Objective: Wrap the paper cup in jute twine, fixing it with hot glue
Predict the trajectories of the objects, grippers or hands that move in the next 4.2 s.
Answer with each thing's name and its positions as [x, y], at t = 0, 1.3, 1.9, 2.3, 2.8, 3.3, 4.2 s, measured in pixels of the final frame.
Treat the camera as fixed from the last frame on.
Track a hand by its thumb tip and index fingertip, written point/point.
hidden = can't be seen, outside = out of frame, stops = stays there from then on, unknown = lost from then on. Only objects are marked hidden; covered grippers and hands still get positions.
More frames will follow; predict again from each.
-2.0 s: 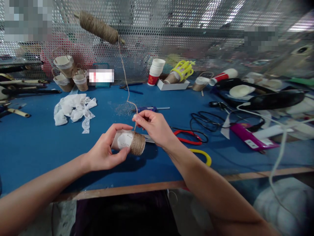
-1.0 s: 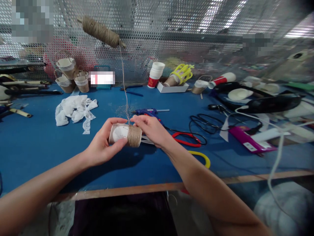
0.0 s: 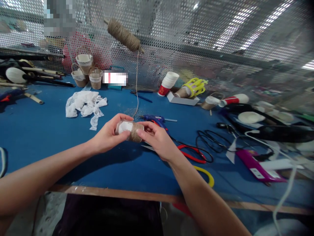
paper cup partly wrapped in twine: [130, 131] [130, 131] [130, 130] [136, 119] [133, 121] [130, 122] [127, 133]
left hand: [131, 133]/[131, 122] [130, 134]/[133, 121] [130, 128]/[131, 119] [118, 111]/[117, 115] [115, 113]/[114, 118] [118, 107]/[123, 117] [132, 126]/[132, 130]
right hand: [136, 130]/[136, 126] [136, 130]/[135, 127] [137, 128]/[136, 126] [148, 118]/[140, 117] [144, 121]/[141, 119] [135, 132]/[139, 117] [134, 142]/[134, 128]

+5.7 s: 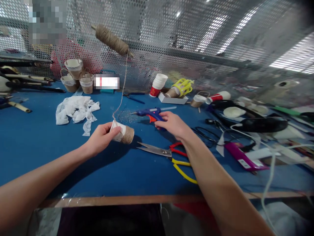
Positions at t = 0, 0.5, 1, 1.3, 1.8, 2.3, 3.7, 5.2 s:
blue hot glue gun: [153, 115] [155, 128] [151, 136] [152, 136] [152, 133] [152, 134] [152, 137] [154, 134]
right hand: [154, 122]/[156, 119] [148, 137]/[148, 140] [147, 144]/[154, 151] [147, 143]/[152, 150] [148, 140]/[148, 141] [148, 141]/[148, 144] [148, 144]/[150, 149] [148, 141]/[153, 149]

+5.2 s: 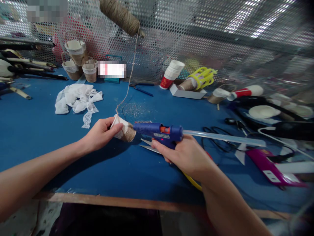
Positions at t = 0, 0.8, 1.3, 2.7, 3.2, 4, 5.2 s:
paper cup partly wrapped in twine: [124, 130] [124, 130] [123, 130] [123, 129] [124, 130] [124, 124] [130, 133]
blue hot glue gun: [161, 132] [164, 130] [161, 132] [160, 137] [157, 139] [168, 112] hidden
left hand: [123, 125]/[122, 130] [124, 124]/[124, 130] [123, 124]/[122, 130] [124, 124]/[127, 128] [125, 124]/[127, 127] [121, 120]/[124, 122] [129, 129]/[129, 131]
right hand: [153, 140]/[158, 149] [153, 139]/[156, 147] [153, 141]/[156, 146] [154, 145]/[156, 152] [153, 147]/[158, 156] [161, 114]/[164, 118] [137, 113]/[138, 114]

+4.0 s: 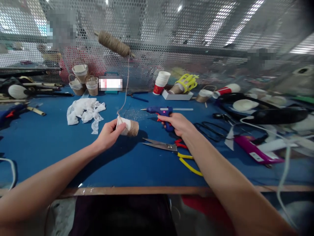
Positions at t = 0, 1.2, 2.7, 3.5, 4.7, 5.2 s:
paper cup partly wrapped in twine: [128, 127] [134, 134] [136, 136] [133, 138] [132, 136] [138, 146]
left hand: [125, 124]/[128, 126] [132, 129]/[133, 132] [132, 135]/[133, 139] [134, 129]/[132, 133] [136, 140]/[132, 136] [141, 153]/[140, 151]
right hand: [157, 116]/[160, 119] [137, 116]/[138, 117] [137, 124]/[137, 125] [136, 126]/[137, 129] [134, 127]/[135, 130] [135, 117]/[133, 115]

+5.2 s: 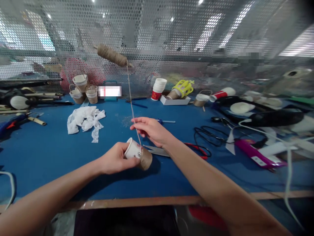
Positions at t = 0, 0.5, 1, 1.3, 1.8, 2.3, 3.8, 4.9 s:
paper cup partly wrapped in twine: [138, 154] [146, 179] [145, 186] [144, 189] [130, 143] stops
blue hot glue gun: [159, 121] [159, 121] [159, 121] [159, 121] [155, 123] [154, 125] [153, 139] [153, 143]
left hand: [141, 162]/[140, 159] [142, 190]/[152, 192] [143, 194]/[143, 192] [143, 200]/[146, 190] [133, 147]/[134, 144] [133, 146]/[133, 144] [129, 135]/[133, 141] [129, 135]/[133, 140]
right hand: [134, 125]/[132, 122] [132, 89]/[128, 87] [127, 158]/[123, 165] [125, 159]/[118, 162] [156, 126]/[157, 124] [158, 131]/[162, 134] [152, 147]/[152, 149] [152, 150]/[157, 153]

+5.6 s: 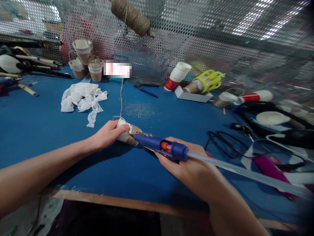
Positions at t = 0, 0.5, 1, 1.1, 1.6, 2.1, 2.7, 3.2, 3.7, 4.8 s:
blue hot glue gun: [162, 146] [165, 144] [165, 143] [165, 144] [166, 142] [167, 141] [171, 139] [172, 140] hidden [171, 141]
left hand: [132, 125]/[135, 132] [131, 126]/[134, 132] [131, 127]/[134, 133] [131, 127]/[135, 132] [130, 128]/[133, 135] [131, 128]/[134, 135] [132, 132]/[133, 137] stops
right hand: [157, 150]/[162, 155] [159, 149]/[163, 154] [160, 150]/[166, 155] [160, 149]/[165, 155] [162, 146]/[162, 152] [162, 145]/[161, 153] [166, 146]/[163, 150] [165, 146]/[164, 149] unknown

